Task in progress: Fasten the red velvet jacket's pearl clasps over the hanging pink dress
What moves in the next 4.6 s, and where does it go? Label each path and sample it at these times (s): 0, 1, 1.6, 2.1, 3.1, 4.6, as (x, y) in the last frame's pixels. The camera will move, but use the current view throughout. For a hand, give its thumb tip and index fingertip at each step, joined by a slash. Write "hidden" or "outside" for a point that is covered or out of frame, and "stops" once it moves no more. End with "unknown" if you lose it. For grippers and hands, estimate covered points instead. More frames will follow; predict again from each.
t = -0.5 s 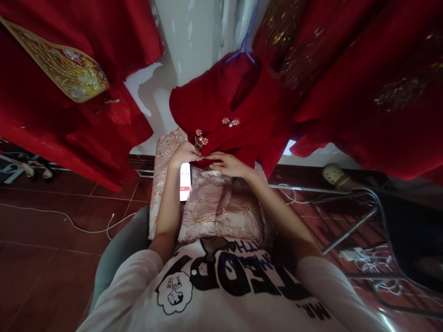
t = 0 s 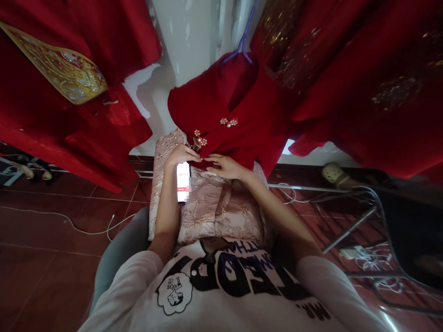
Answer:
right hand: (206, 169)/(201, 161) (218, 159)/(212, 159) (219, 157)/(213, 158) (222, 154)/(216, 155) (224, 155)/(219, 155) (231, 153)/(224, 153)

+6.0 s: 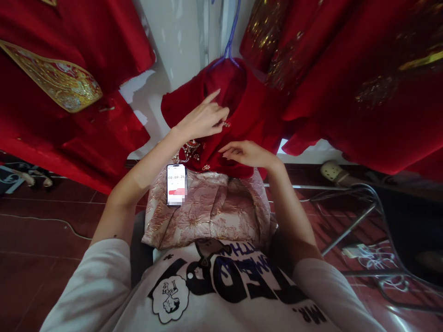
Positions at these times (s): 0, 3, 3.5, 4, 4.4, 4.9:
red velvet jacket: (230, 115) (215, 122) stops
pink brocade dress: (210, 205) (210, 187) stops
left hand: (221, 123)/(223, 124) (165, 128)/(165, 131) (194, 120)/(199, 122) (198, 130)/(200, 134) (193, 132)/(198, 133) (197, 134)/(200, 137)
right hand: (224, 156)/(217, 155) (283, 122)/(279, 121) (271, 139)/(270, 128) (294, 130)/(294, 124) (295, 131)/(295, 124) (289, 95)/(283, 94)

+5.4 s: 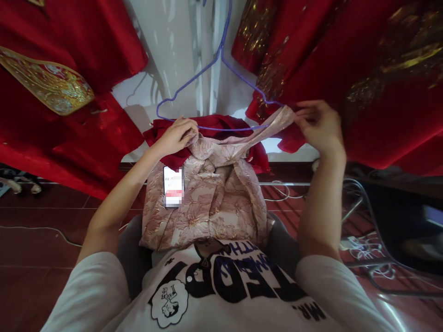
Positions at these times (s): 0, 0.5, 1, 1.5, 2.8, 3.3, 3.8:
left hand: (192, 135)/(195, 136) (192, 135)/(196, 137) (194, 133)/(196, 133) (194, 133)/(196, 134) (154, 104)/(151, 103) (164, 98)/(157, 103) unknown
right hand: (294, 122)/(294, 107) (294, 110)/(288, 99) (286, 106)/(285, 96) (289, 109)/(283, 94) (265, 94)/(264, 85) stops

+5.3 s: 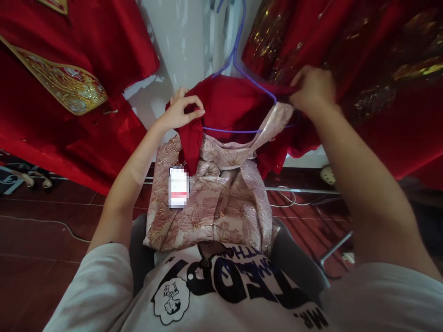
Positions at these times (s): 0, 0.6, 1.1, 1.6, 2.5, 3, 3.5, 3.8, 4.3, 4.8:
red velvet jacket: (228, 106) (233, 108) (224, 108) (226, 114) (224, 113) (225, 113) (226, 112) (226, 112) (226, 115) (222, 118)
right hand: (291, 99)/(288, 88) (275, 110)/(282, 102) (221, 123)/(226, 115) (220, 121)/(222, 118) (228, 122)/(226, 116) (225, 124)/(226, 124) (223, 127)/(231, 123) (223, 128)/(231, 124) (217, 148)/(227, 117) (228, 150)/(229, 125)

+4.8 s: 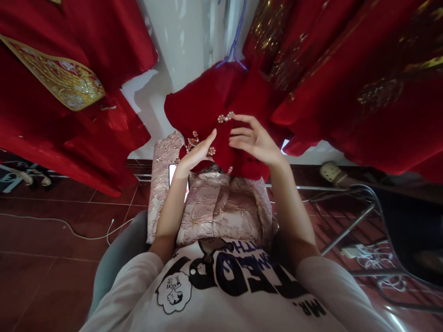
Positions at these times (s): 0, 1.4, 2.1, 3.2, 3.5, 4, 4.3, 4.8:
left hand: (217, 128)/(226, 142) (194, 144)/(198, 139) (196, 141)/(199, 138) (193, 167)/(198, 163) (196, 172)/(199, 159) (195, 171)/(200, 164) (196, 176)/(199, 161) (196, 169)/(200, 164)
right hand: (229, 146)/(230, 120) (208, 146)/(207, 146) (206, 140)/(204, 140) (217, 165)/(217, 162) (221, 166)/(224, 162) (224, 163)/(226, 159) (222, 163)/(224, 160) (213, 162)/(209, 164)

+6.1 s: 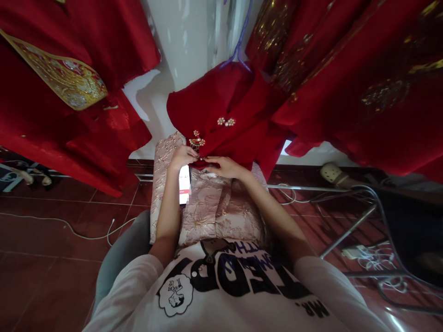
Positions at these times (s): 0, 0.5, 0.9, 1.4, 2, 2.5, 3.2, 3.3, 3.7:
red velvet jacket: (224, 116) (224, 116) (224, 116) (225, 116) (224, 116) (225, 116) (233, 115) stops
right hand: (206, 168)/(200, 163) (212, 163)/(205, 162) (215, 158)/(209, 157) (219, 155)/(213, 153) (221, 155)/(215, 152) (223, 155)/(216, 152) (230, 154)/(222, 152) (230, 152)/(223, 150) (233, 139)/(229, 140)

